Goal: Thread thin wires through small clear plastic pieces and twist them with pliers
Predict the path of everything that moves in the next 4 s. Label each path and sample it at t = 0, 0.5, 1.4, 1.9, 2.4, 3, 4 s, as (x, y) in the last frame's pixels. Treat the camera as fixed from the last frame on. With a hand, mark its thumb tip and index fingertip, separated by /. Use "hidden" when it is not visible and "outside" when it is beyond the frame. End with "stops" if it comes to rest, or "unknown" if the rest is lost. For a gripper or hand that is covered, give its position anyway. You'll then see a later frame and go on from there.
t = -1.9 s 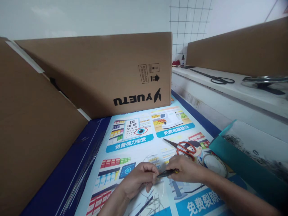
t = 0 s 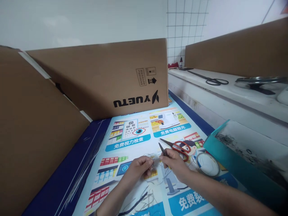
small black and yellow pliers: (164, 152) (162, 151) (153, 151) (160, 172) hidden hidden (166, 150)
clear plastic piece with thin wire: (155, 161) (154, 162) (154, 166) (145, 158) (143, 158) (142, 157) (152, 159)
left hand: (153, 160)/(152, 168) (152, 160)/(152, 166) (154, 167)/(153, 170) (141, 152)/(141, 157) (140, 152)/(141, 156) (140, 151)/(141, 155) (150, 156)/(148, 162)
right hand: (161, 156)/(162, 159) (159, 155)/(162, 159) (151, 158)/(154, 160) (164, 177)/(165, 172) (146, 189)/(145, 192) (136, 191)/(136, 194) (170, 150)/(169, 150)

